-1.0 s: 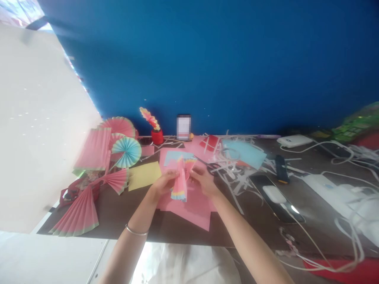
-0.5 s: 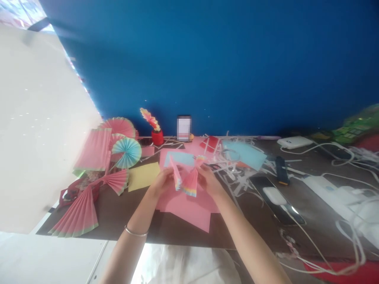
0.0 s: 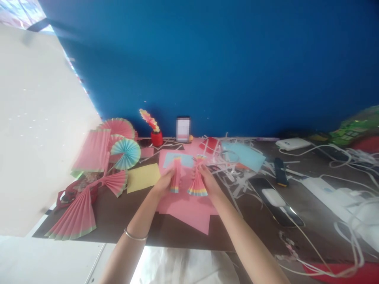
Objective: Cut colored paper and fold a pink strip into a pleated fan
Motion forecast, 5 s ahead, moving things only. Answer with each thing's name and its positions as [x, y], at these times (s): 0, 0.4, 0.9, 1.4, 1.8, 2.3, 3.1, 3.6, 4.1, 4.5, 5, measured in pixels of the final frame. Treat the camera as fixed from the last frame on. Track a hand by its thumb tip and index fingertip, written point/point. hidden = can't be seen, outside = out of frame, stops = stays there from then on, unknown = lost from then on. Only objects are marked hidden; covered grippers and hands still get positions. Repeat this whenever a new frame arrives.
pink pleated paper with yellow and blue edges: [198, 181] [199, 184] [194, 191] [192, 192] [194, 191] stops
pink pleated paper with yellow and blue edges: [177, 176] [178, 176] [182, 177] [185, 173] hidden hidden hidden hidden hidden hidden hidden

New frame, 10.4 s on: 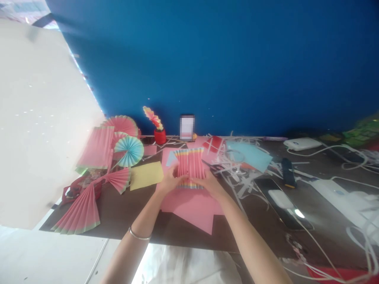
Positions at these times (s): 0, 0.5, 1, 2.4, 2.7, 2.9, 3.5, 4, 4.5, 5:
pink pleated paper with yellow and blue edges: [192, 167] [191, 167] [191, 167] [191, 167] [191, 167] [191, 167] [195, 173] [197, 175] stops
right hand: [190, 177]/[194, 173] [190, 178]/[194, 173] [191, 177]/[195, 173] [191, 178]/[195, 173] [190, 178]/[194, 174] [190, 179]/[194, 174] [196, 171]/[198, 163] [198, 169]/[198, 164] stops

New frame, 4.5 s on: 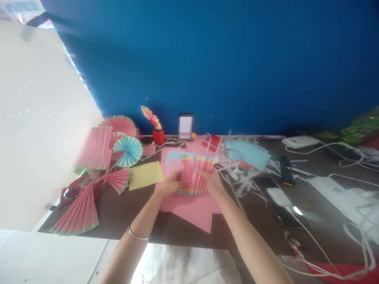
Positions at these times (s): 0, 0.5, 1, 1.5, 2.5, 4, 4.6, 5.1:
pink pleated paper with yellow and blue edges: [195, 174] [196, 176] [195, 179] [187, 194] [185, 188] stops
left hand: [192, 183]/[193, 172] [193, 184]/[195, 176] [188, 181]/[190, 170] [182, 185]/[186, 179] [174, 182]/[178, 183] [189, 176]/[190, 181] stops
right hand: [196, 169]/[197, 163] [195, 168]/[196, 165] [209, 162]/[208, 158] [196, 178]/[193, 176] [200, 181]/[199, 183] [200, 179]/[200, 182] [200, 179]/[201, 181] [198, 180]/[197, 181]

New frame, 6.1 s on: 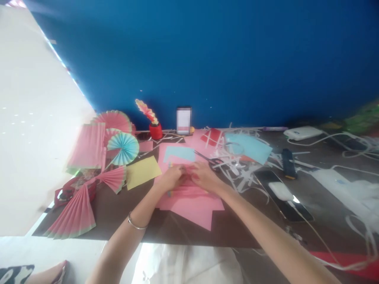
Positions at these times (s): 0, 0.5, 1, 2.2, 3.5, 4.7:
pink pleated paper with yellow and blue edges: [187, 182] [188, 182] [190, 178] [197, 162] [190, 163] [193, 170]
left hand: [185, 176]/[187, 178] [184, 177]/[185, 178] [180, 173]/[180, 175] [181, 164]/[180, 157] [184, 163]/[185, 158] [195, 178]/[193, 180]
right hand: [193, 175]/[188, 176] [194, 176]/[189, 177] [200, 174]/[200, 177] [215, 169]/[214, 168] [195, 168]/[200, 155] [196, 174]/[191, 166]

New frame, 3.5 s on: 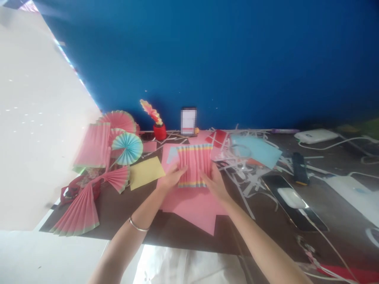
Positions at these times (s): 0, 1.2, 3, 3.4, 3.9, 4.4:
pink pleated paper with yellow and blue edges: [194, 166] [197, 172] [185, 177] [186, 187] [184, 187] [188, 188]
left hand: [188, 165]/[189, 160] [199, 181]/[197, 183] [181, 161]/[180, 160] [186, 167]/[186, 168] [185, 166]/[186, 161] [188, 167]/[185, 161]
right hand: [199, 171]/[204, 158] [201, 177]/[195, 168] [192, 193]/[184, 191] [192, 188]/[181, 182] [190, 193]/[182, 191] [189, 192]/[188, 194]

